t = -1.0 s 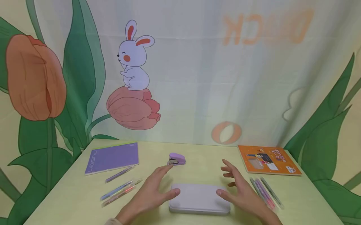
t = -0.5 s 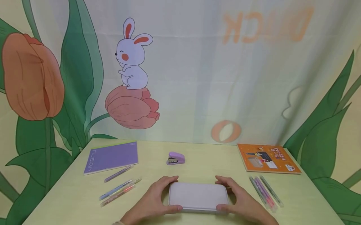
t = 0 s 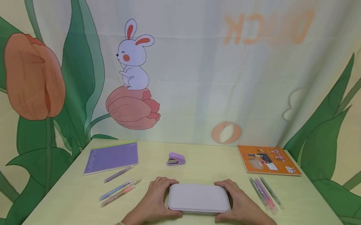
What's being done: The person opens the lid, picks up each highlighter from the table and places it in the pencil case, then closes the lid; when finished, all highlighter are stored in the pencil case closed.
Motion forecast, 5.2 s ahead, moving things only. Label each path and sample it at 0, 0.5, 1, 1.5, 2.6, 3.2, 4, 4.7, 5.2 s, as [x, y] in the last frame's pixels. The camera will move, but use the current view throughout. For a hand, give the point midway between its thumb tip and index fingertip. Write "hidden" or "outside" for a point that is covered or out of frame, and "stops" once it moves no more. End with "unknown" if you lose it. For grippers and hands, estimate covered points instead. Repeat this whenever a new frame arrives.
gray-green highlighter: [272, 193] [272, 193] [272, 193] [272, 193] [272, 193] [272, 193] [271, 189] [245, 175] [217, 178]
right hand: [211, 193] [212, 188] [221, 177] [222, 176] [250, 161] [262, 176] [265, 182] [237, 170] [211, 173]

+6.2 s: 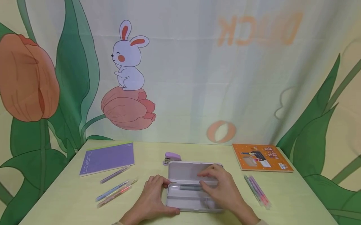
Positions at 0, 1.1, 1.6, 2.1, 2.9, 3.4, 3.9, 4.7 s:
pink highlighter: [259, 190] [259, 190] [259, 190] [257, 186] [254, 176] [234, 171] [210, 173] [192, 194]
right hand: [199, 174] [249, 160] [252, 175] [252, 180] [249, 171] [226, 166] [207, 169] [195, 181]

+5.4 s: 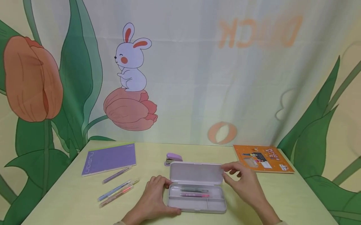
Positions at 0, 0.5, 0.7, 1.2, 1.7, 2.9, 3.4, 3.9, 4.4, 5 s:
magenta highlighter: [258, 191] [258, 191] [258, 191] [258, 191] [260, 189] [236, 173] [206, 176] [196, 184] [195, 192] [195, 192]
right hand: [218, 166] [242, 162] [247, 166] [252, 179] [254, 184] [228, 166] [203, 171] [194, 180] [203, 175] [225, 166]

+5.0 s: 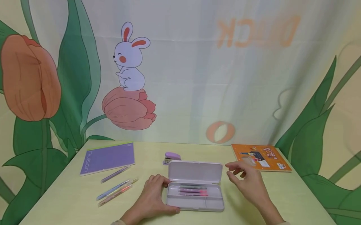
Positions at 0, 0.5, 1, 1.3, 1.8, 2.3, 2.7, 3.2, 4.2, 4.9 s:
green highlighter: [252, 189] [252, 189] [252, 189] [251, 187] [250, 184] [239, 178] [223, 179] [202, 183] [195, 189] [195, 189]
right hand: [223, 165] [244, 168] [246, 175] [245, 179] [245, 179] [233, 172] [217, 173] [197, 178] [208, 175] [217, 182]

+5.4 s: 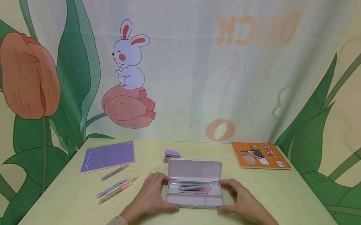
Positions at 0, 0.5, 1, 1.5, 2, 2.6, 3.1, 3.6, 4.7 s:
purple highlighter: [115, 173] [115, 173] [117, 171] [119, 170] [120, 170] [129, 166] [145, 169] [170, 179] [196, 189]
left hand: [175, 188] [162, 171] [133, 160] [125, 166] [126, 166] [136, 162] [153, 165] [176, 174] [188, 169]

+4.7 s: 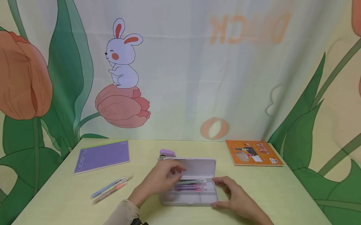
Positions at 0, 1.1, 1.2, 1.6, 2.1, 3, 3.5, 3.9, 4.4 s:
blue highlighter: [108, 187] [108, 187] [108, 187] [117, 182] [115, 182] [155, 179] [185, 187] [187, 200] [181, 200]
orange highlighter: [110, 193] [110, 193] [110, 193] [110, 193] [116, 209] [131, 220] hidden hidden hidden
left hand: [183, 168] [126, 169] [125, 171] [122, 176] [122, 177] [162, 174] [183, 181] [187, 189] [179, 182]

